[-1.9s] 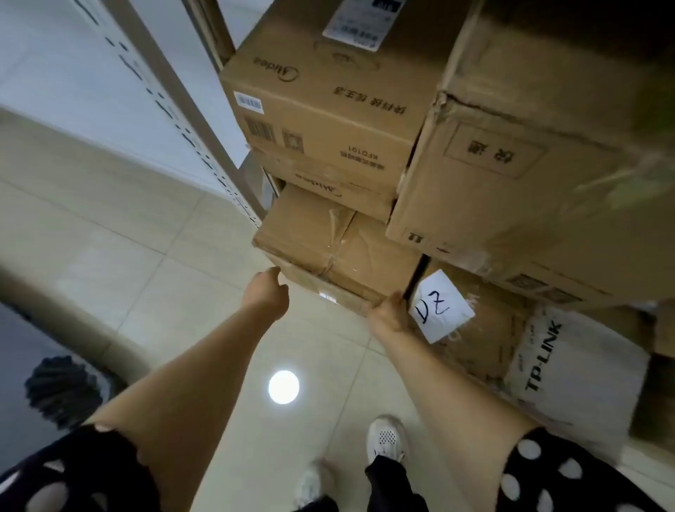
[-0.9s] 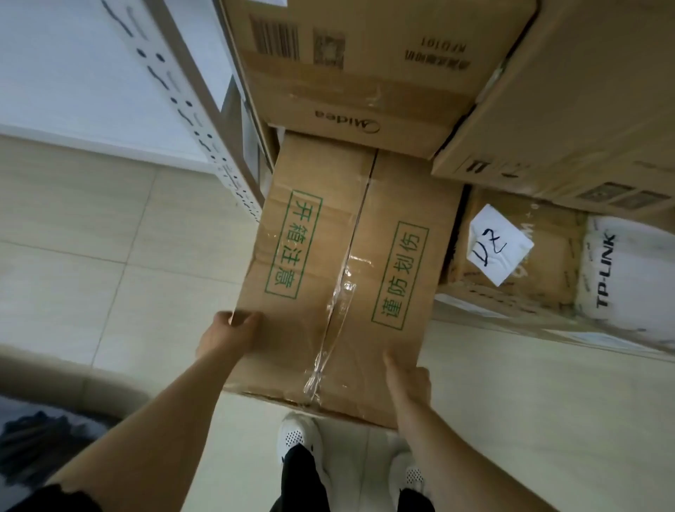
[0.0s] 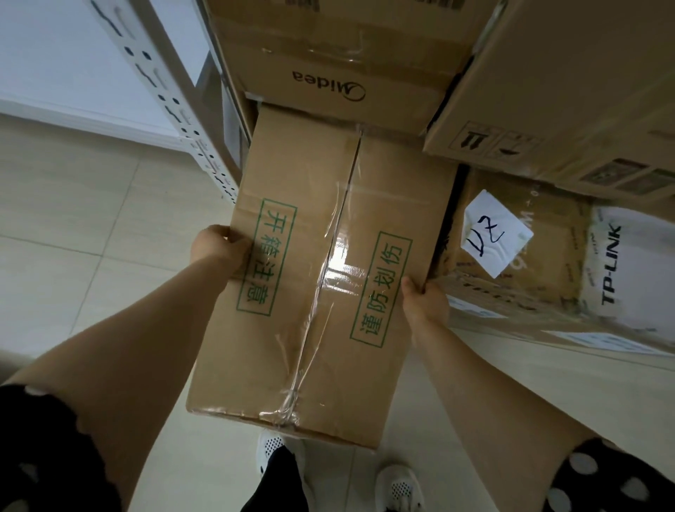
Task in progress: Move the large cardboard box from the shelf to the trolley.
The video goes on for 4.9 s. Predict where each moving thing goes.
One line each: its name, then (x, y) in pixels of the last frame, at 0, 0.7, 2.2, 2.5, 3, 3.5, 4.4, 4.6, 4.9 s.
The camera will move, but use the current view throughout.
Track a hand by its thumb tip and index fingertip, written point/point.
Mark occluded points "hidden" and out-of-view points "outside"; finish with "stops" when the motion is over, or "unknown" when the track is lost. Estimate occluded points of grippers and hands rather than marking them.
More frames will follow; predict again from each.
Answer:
cardboard box with green Chinese print: (330, 269) (306, 387) hidden hidden hidden hidden hidden hidden hidden
left hand: (246, 240)/(240, 235) (205, 334)/(190, 313) unknown
right hand: (407, 275)/(414, 283) (411, 338)/(419, 342) unknown

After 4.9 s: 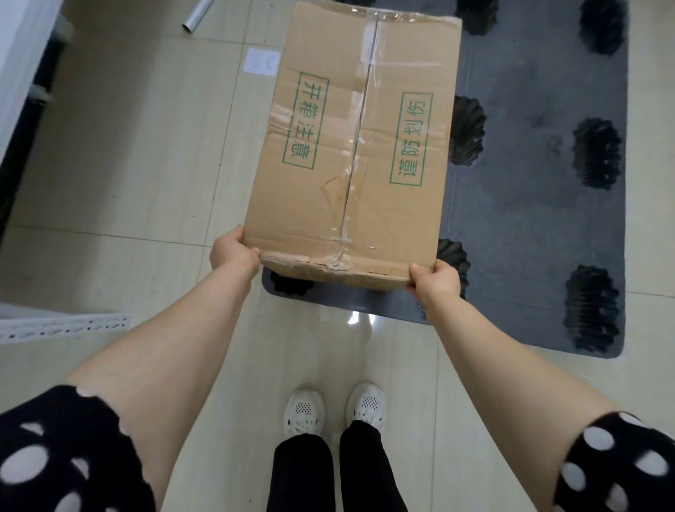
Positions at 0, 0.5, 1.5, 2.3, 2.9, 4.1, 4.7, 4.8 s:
cardboard box with green Chinese print: (356, 139) (353, 145) (336, 160) stops
left hand: (252, 251)/(236, 226) (266, 250)/(247, 236) unknown
right hand: (410, 265)/(414, 265) (408, 268)/(436, 261) unknown

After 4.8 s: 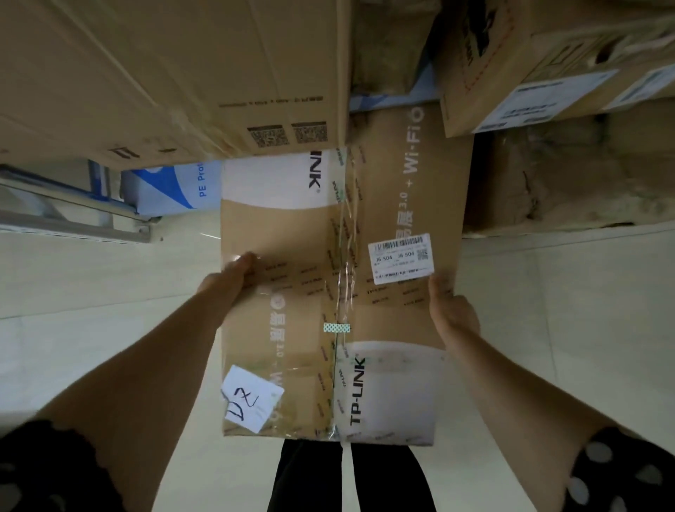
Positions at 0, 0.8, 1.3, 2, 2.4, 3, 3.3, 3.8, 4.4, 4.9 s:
TP-LINK cardboard box: (343, 277) (346, 273) (346, 286) (330, 355) (263, 394) (89, 509) outside outside outside outside
left hand: (256, 249)/(240, 280) (265, 236)/(237, 243) (258, 283)/(227, 286) (203, 418)/(181, 421) outside outside outside outside outside outside
right hand: (437, 276)/(445, 301) (421, 259)/(443, 266) (404, 296)/(439, 294) (383, 392)/(429, 371) (250, 456)/(309, 406) outside outside outside outside outside

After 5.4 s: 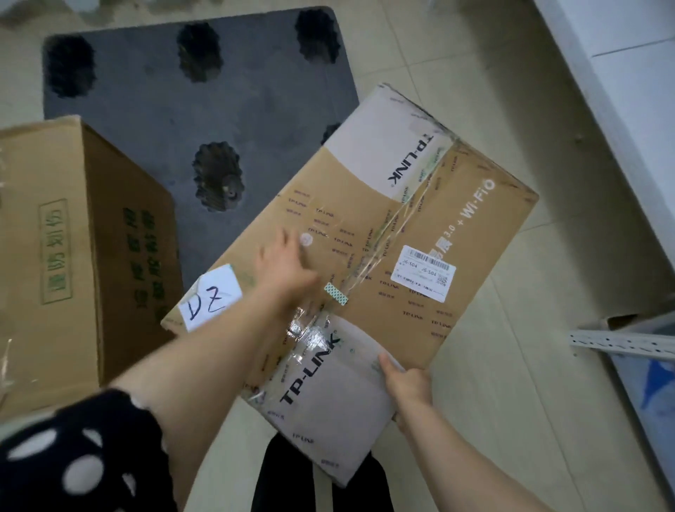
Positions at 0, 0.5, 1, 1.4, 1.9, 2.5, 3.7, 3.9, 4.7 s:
TP-LINK cardboard box: (359, 269) (306, 246) (260, 251) (262, 251) (305, 239) (308, 260) (299, 267) (316, 280) hidden
left hand: (319, 274)/(293, 230) (283, 421)/(282, 321) (192, 374)/(216, 317) (275, 368)/(276, 286) (323, 305)/(324, 265) (314, 332)/(318, 287) (316, 364)/(310, 296) (355, 359)/(357, 287) outside
right hand: (378, 352)/(399, 373) (311, 361)/(313, 365) (252, 364)/(253, 361) (347, 297)/(342, 288) (444, 246)/(466, 232) (449, 282)/(469, 279) (430, 310)/(464, 282) (443, 319)/(466, 270) outside

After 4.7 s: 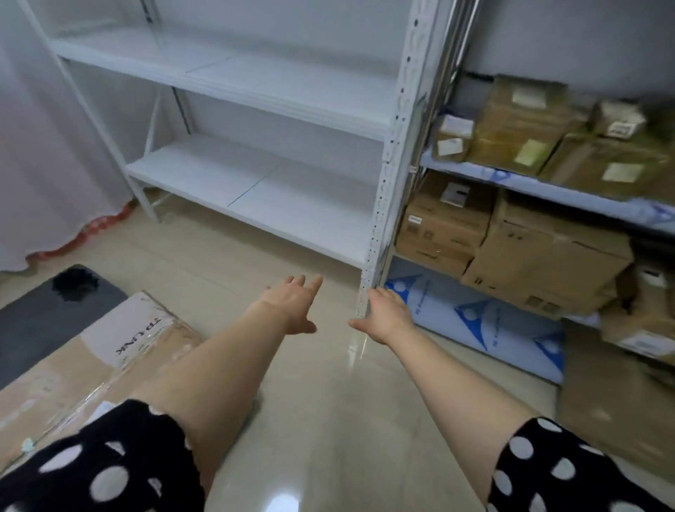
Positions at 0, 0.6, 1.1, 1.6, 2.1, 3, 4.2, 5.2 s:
worn taped cardboard box: (617, 396) (617, 396) (617, 396) (617, 396) (623, 410) (618, 447) (612, 502) outside
left hand: (317, 327)/(319, 270) outside outside outside (673, 397)/(636, 376) (654, 392)/(625, 381) (656, 450)/(624, 446) outside
right hand: (347, 319)/(367, 292) outside outside outside outside outside outside outside

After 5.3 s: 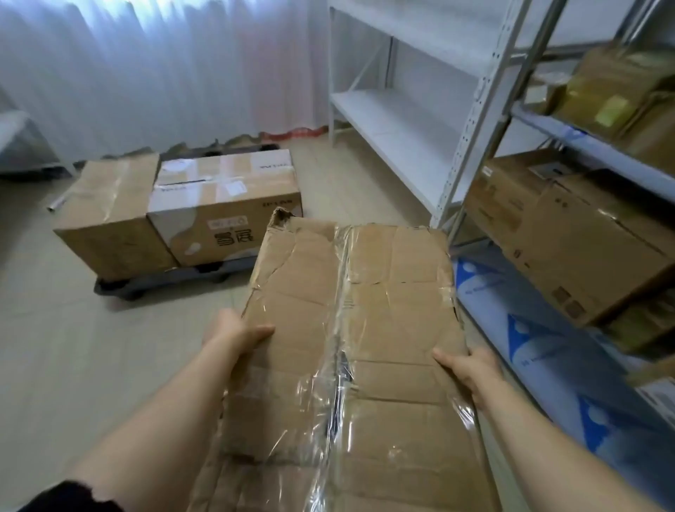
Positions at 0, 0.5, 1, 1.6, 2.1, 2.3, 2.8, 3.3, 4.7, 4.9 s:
worn taped cardboard box: (343, 364) (144, 234) outside outside outside outside outside outside (104, 92) (117, 103)
left hand: (278, 327)/(244, 330) (52, 213)/(13, 231) outside outside outside outside outside outside (103, 75)/(100, 73) (117, 87)/(116, 85)
right hand: (427, 354)/(447, 360) (231, 195)/(266, 203) (65, 146)/(100, 152) outside outside/(14, 57) (7, 42)/(29, 47) (22, 45)/(43, 50) (11, 38)/(31, 48) (134, 97)/(141, 107) (140, 116)/(146, 123)

